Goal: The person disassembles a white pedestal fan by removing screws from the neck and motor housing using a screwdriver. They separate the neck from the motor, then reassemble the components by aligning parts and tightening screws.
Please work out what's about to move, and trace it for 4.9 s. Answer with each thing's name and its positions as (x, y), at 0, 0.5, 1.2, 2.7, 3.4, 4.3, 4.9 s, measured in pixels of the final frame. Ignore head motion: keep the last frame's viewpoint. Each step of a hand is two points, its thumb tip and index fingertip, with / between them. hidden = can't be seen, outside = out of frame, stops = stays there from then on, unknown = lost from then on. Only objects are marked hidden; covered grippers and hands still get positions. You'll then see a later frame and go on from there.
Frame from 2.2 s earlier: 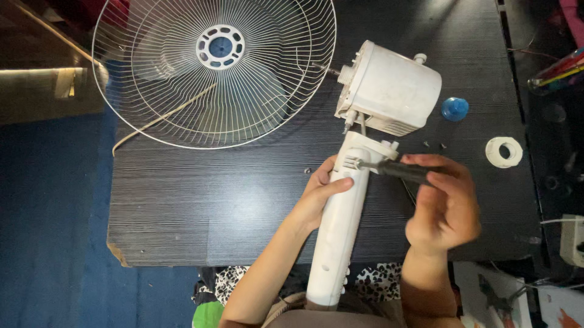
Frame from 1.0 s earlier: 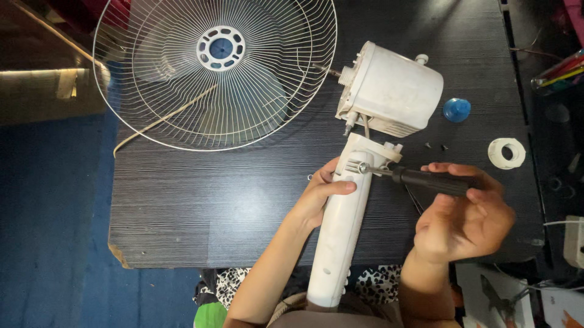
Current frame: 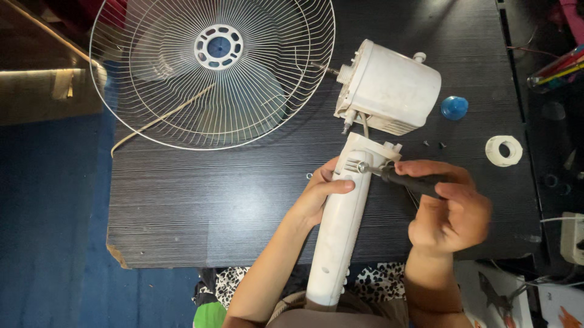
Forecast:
black-handled screwdriver: (406, 180) (397, 172) (371, 162) (464, 168) (417, 197) (430, 212) (405, 191)
long silver bolt: (362, 167) (363, 166) hidden (441, 162) (446, 164) stops
left hand: (353, 186)/(361, 158) (353, 184)/(361, 160) (353, 185)/(360, 157) (346, 182)/(352, 155) stops
right hand: (430, 187)/(445, 180) (370, 171)/(386, 159) (359, 168)/(377, 170) (454, 162)/(459, 157) (403, 195)/(410, 191) (474, 237)/(482, 213) (434, 203)/(443, 193)

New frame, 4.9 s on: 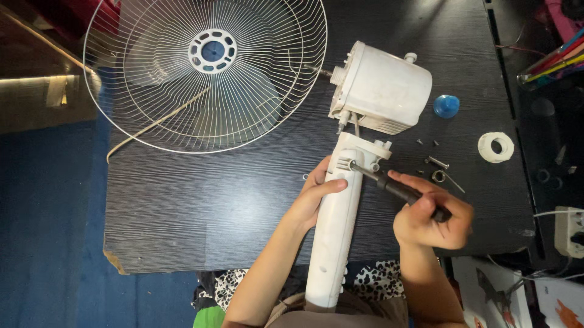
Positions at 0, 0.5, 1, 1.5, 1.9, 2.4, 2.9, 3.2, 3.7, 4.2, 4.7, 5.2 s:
white fan neck column with blue control panel: (333, 229) (334, 230) (333, 228) (334, 228) (334, 227) (333, 229) (334, 228) (333, 227) (335, 229) (316, 228) (308, 244) (385, 237)
black-handled screwdriver: (400, 190) (401, 185) (405, 178) (400, 164) (446, 179) (401, 180) (402, 156) (416, 154) (482, 172) hidden hidden hidden
white plastic neck joint bracket: (366, 148) (366, 148) (366, 148) (367, 147) (367, 147) (365, 147) (365, 147) (366, 146) (366, 147) (337, 137) (334, 151) (392, 127)
small metal washer: hidden hidden hidden hidden hidden hidden hidden hidden (426, 161) (412, 172) stops
left hand: (346, 183)/(349, 156) (344, 184)/(348, 154) (343, 183)/(349, 154) (345, 183)/(350, 157) (344, 182)/(348, 155) (343, 182)/(348, 154) (344, 182)/(348, 154) (345, 181)/(349, 154) (345, 183)/(348, 156) (319, 173)/(318, 140) (321, 187)/(304, 137) (355, 149)/(351, 128)
right hand: (428, 202)/(437, 192) (439, 187)/(440, 183) (446, 172)/(441, 174) (439, 149)/(432, 155) (500, 165)/(486, 172) (431, 171)/(437, 175) (438, 129)/(428, 142) (452, 132)/(440, 146) (523, 160)/(512, 168) (480, 202)/(473, 202) (357, 240)/(352, 224) (388, 246)/(385, 216)

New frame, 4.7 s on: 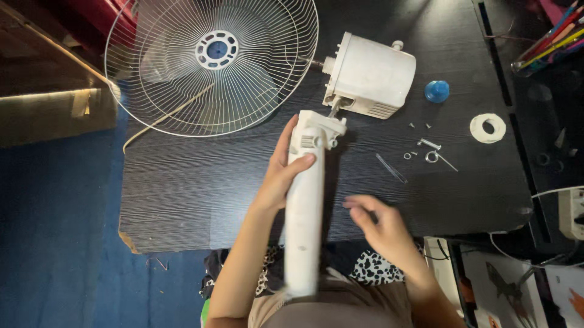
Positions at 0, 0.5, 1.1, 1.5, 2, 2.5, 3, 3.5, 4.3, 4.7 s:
white fan neck column with blue control panel: (304, 211) (382, 213) (445, 204) (440, 205) (448, 203) (451, 187) (415, 189) (384, 190) (473, 205) (476, 235)
white fan motor housing: (371, 77) (371, 77) (374, 70) (358, 96) (362, 102) (356, 103) (356, 103) (356, 103) (353, 107) (354, 120)
black-handled screwdriver: hidden hidden hidden hidden (403, 240) (407, 232) (373, 237) hidden hidden hidden
white plastic neck joint bracket: (325, 124) (383, 107) (413, 76) (395, 76) (411, 82) (417, 71) (416, 67) (414, 69) hidden hidden
beige power cord: (144, 130) (144, 130) (144, 130) (144, 130) (144, 130) (309, 275) (211, 283) (131, 271) (351, 252) (351, 252)
left hand: (314, 156)/(298, 114) (346, 124)/(342, 106) (355, 94)/(349, 93) (348, 119)/(342, 115) (348, 142)/(346, 120) (299, 286)/(284, 277) (184, 279)/(167, 279) (88, 259)/(84, 260) (348, 188)/(369, 127) (387, 204)/(384, 161)
right hand: (351, 211)/(348, 199) (384, 220)/(382, 194) (459, 199)/(459, 134) (481, 192)/(430, 161) (497, 206)/(435, 212) (495, 201)/(438, 188) (436, 201)/(405, 173) (411, 197)/(396, 163) (560, 190)/(496, 177) (531, 226)/(475, 207)

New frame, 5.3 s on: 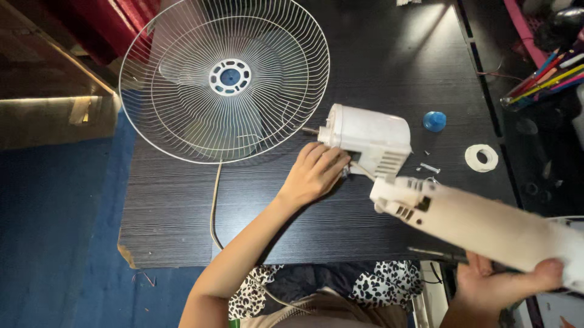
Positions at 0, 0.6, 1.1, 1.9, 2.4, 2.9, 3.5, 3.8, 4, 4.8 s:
white fan neck column with blue control panel: (493, 232) (519, 79) (500, 73) (488, 118) (497, 175) (496, 141) (495, 97) (506, 100) (510, 97) (488, 76)
white fan motor housing: (368, 141) (362, 124) (363, 126) (357, 132) (360, 122) (364, 124) (362, 113) (364, 111) (358, 109) (356, 110)
black-handled screwdriver: (452, 257) (483, 140) (475, 131) hidden hidden hidden (515, 158) (501, 142) (507, 145) (526, 152)
white plastic neck joint bracket: (388, 193) (419, 128) (420, 91) (395, 159) (417, 182) (408, 157) (396, 126) (420, 134) (424, 139) (396, 116)
left hand: (342, 171)/(347, 154) (352, 144)/(353, 128) (351, 131)/(347, 122) (351, 165)/(346, 153) (348, 164)/(355, 132) (365, 150)/(364, 134) (358, 125)/(353, 111) (355, 125)/(351, 111) (356, 127)/(351, 113) (356, 120)/(350, 111)
right hand: (552, 276)/(497, 244) outside/(532, 64) (542, 54)/(501, 70) (550, 65)/(524, 61) (560, 121)/(556, 123) unknown

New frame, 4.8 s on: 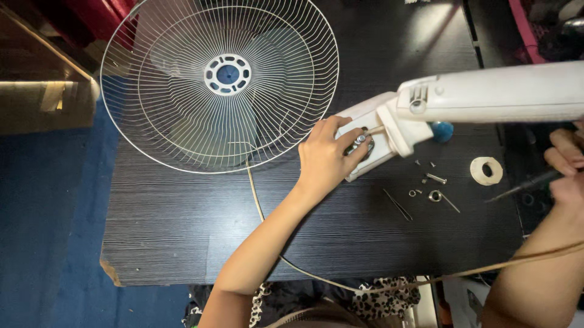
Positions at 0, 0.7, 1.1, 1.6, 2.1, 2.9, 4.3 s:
white fan neck column with blue control panel: (506, 94) (518, 109) (520, 125) (524, 123) (523, 104) (523, 100) (516, 127)
black-handled screwdriver: (538, 180) hidden hidden hidden hidden (542, 152) (512, 172)
white plastic neck joint bracket: (402, 128) (396, 132) (395, 145) (389, 144) (389, 141) (390, 140) (382, 152)
left hand: (367, 142)/(361, 131) (371, 153)/(366, 138) (374, 159)/(370, 142) (371, 156)/(365, 137) (371, 157)/(365, 138) (364, 155)/(359, 143) (359, 147)/(374, 129)
right hand: outside (563, 145)/(558, 164) (525, 156)/(555, 115) (561, 147)/(576, 94) (579, 113)/(564, 119) outside outside/(565, 126)

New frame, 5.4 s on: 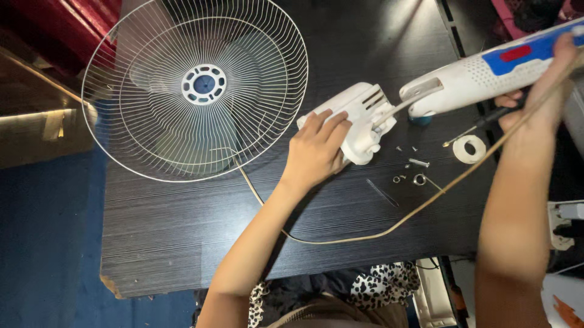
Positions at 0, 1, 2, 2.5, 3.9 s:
white fan neck column with blue control panel: (493, 73) (443, 96) (389, 107) (380, 107) (354, 119)
white fan motor housing: (347, 118) (353, 123) (331, 154) (325, 157) (307, 161)
white plastic neck joint bracket: (367, 137) (381, 147) (352, 176) (349, 176) (330, 162)
left hand: (343, 141)/(347, 122) (352, 149)/(365, 127) (322, 189)/(333, 161) (316, 186)/(327, 164) (320, 189)/(288, 150)
right hand: (571, 41)/(527, 55) (455, 63)/(443, 71) (397, 81)/(382, 89) (389, 81)/(375, 92) (329, 159)/(328, 127)

